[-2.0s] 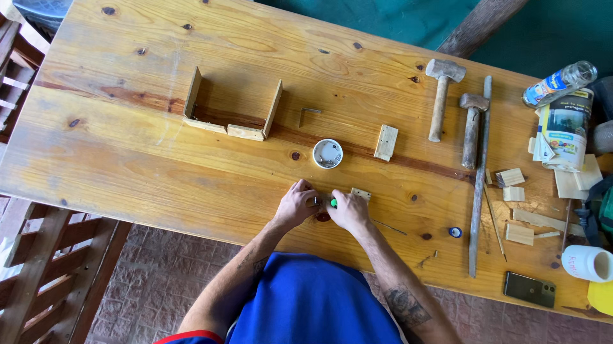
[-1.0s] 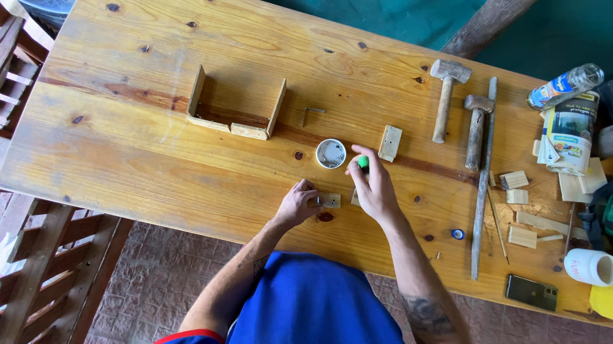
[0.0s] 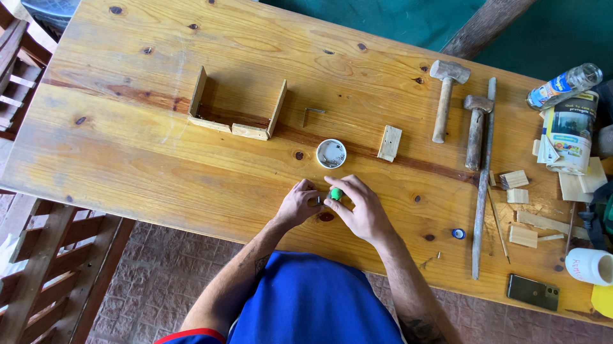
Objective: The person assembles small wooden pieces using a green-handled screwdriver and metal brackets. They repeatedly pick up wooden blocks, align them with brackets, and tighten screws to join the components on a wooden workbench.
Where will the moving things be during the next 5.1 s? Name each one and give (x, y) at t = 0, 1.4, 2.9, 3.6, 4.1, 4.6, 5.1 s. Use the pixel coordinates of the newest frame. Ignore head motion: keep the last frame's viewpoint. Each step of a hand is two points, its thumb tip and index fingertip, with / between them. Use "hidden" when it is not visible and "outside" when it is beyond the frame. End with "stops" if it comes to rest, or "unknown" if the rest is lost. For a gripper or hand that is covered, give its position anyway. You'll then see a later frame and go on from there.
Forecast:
green-handled screwdriver: (334, 194) (332, 208) (332, 208) (333, 210) (332, 206) (335, 203) (343, 206)
right hand: (328, 200)/(327, 178) (331, 214)/(326, 201) (337, 212)/(323, 199) (333, 214)/(322, 200) (336, 212)/(325, 194) (336, 214)/(326, 203) (347, 206)/(334, 189)

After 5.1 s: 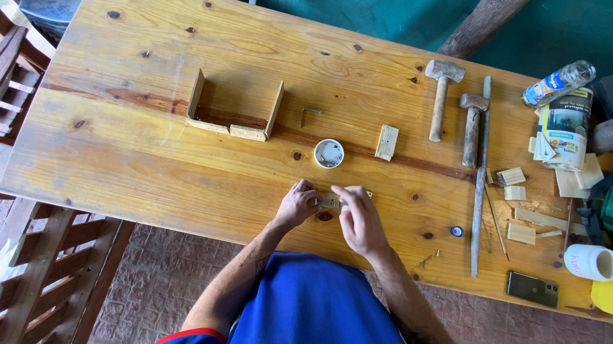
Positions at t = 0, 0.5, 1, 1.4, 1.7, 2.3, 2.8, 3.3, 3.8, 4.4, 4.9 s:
green-handled screwdriver: (342, 204) (332, 209) (328, 208) (331, 208) (353, 178) (371, 201) (337, 206) (369, 218) (374, 221) (372, 224) (348, 211)
small drilled wooden block: (368, 195) (368, 195) (368, 195) (368, 195) (365, 195) (362, 195) (326, 196) (322, 198) (327, 197) (326, 199) (331, 199)
metal corner bracket: (319, 202) (317, 202) (317, 202) (317, 203) (321, 202) (318, 204) (302, 184) stops
left hand: (323, 209)/(320, 200) (321, 209)/(323, 198) (321, 209)/(320, 198) (318, 210)/(317, 199) (320, 208)/(317, 197) (316, 196)/(317, 192) (307, 183)/(307, 185) stops
right hand: (346, 204)/(332, 186) (319, 210)/(324, 204) (317, 207)/(324, 205) (320, 206)/(323, 202) (338, 172)/(338, 166) (356, 210)/(362, 186) (325, 212)/(326, 190) (322, 212)/(319, 191) (324, 211)/(328, 189) (325, 217)/(327, 190) (336, 215)/(339, 190)

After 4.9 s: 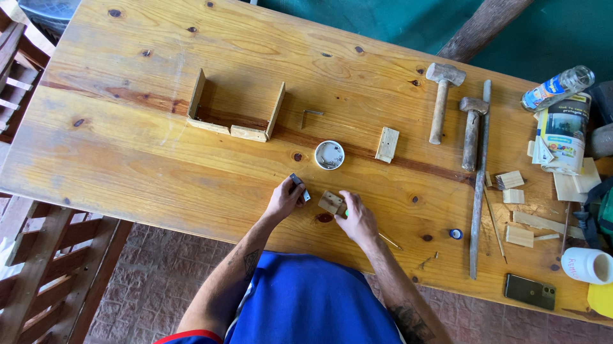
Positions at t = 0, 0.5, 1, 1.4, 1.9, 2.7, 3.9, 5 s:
green-handled screwdriver: (348, 213) (397, 205) (419, 250) (426, 226) (411, 217) (386, 202) stops
small drilled wooden block: (329, 205) (390, 189) (401, 188) (406, 165) (404, 153) stops
small drilled wooden block: (331, 201) (390, 185) (404, 180) (409, 157) (406, 141) stops
metal corner bracket: (301, 186) (301, 187) (301, 188) (301, 188) (302, 188) (309, 121) (307, 109) (307, 109)
left hand: (305, 184)/(304, 190) (305, 185)/(303, 191) (305, 186)/(304, 191) (305, 186)/(303, 191) (305, 186)/(304, 188) (305, 123)/(303, 119) (308, 132)/(306, 118) (270, 135)/(265, 130)
right hand: (335, 217)/(339, 192) (382, 199)/(393, 198) (393, 200)/(397, 192) (397, 178)/(400, 170) (397, 165)/(402, 156) (367, 204)/(381, 206) stops

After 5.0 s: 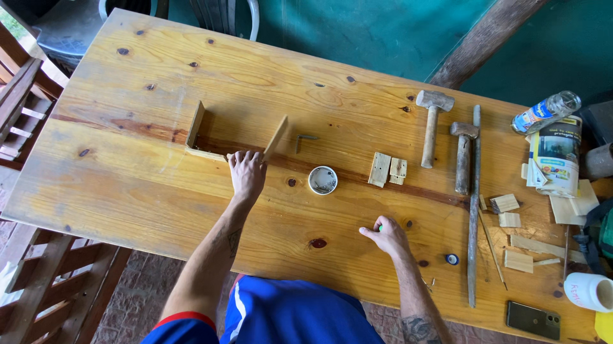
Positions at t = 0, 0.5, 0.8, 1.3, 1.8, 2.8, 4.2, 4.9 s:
green-handled screwdriver: (380, 227) (381, 229) (380, 230) (367, 232) (370, 234) (369, 234) (359, 221) (360, 221)
L-shaped wooden assembly: (268, 148) (312, 205) (315, 226) (314, 227) (321, 229) (331, 226) stops
left hand: (266, 164)/(261, 159) (300, 213)/(297, 208) (301, 231)/(297, 226) (284, 209)/(278, 198) (298, 220)/(292, 210) (312, 238)/(313, 214) stops
right hand: (360, 231)/(375, 232) (361, 229)/(375, 231) (365, 226)/(372, 229) (352, 223)/(351, 227) (353, 236)/(354, 225) (356, 238)/(359, 223) (351, 215)/(354, 209) (350, 214)/(355, 210)

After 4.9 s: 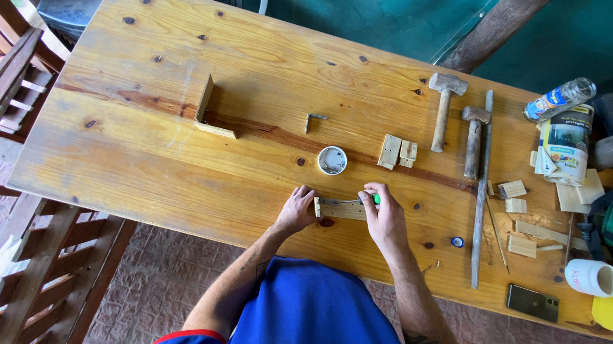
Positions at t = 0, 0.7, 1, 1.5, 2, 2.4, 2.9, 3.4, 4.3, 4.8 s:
green-handled screwdriver: (371, 199) (339, 206) (356, 200) (378, 195) (370, 197) (368, 200) (361, 201) (350, 206) (356, 206) (359, 207)
L-shaped wooden assembly: (336, 209) (324, 208) (333, 208) stops
right hand: (361, 192)/(366, 188) (329, 211)/(326, 196) (348, 202)/(350, 190) (372, 196)/(384, 187) (362, 196)/(373, 190) (359, 197)/(370, 194) (350, 200)/(360, 196) (348, 210)/(350, 210) (357, 212)/(357, 196) (365, 211)/(357, 196)

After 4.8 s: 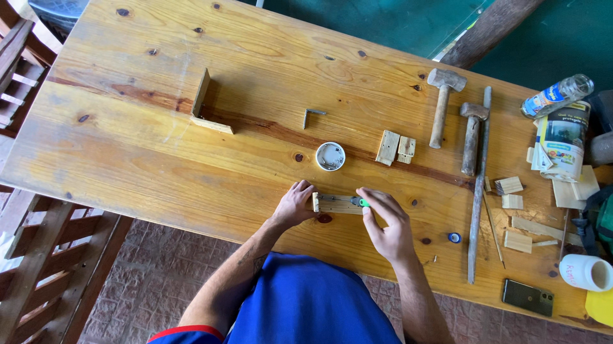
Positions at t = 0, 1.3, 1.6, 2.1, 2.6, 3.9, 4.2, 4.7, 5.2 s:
green-handled screwdriver: (359, 202) (345, 203) (337, 200) (339, 189) (358, 152) (349, 189) (350, 186) (341, 189) (335, 192)
right hand: (365, 206)/(357, 190) (332, 200)/(344, 202) (332, 201)/(339, 202) (332, 187)/(339, 188) (354, 157)/(353, 140) (333, 190)/(345, 182) (340, 191)/(338, 175) (333, 191)/(336, 168) (338, 195)/(333, 182)

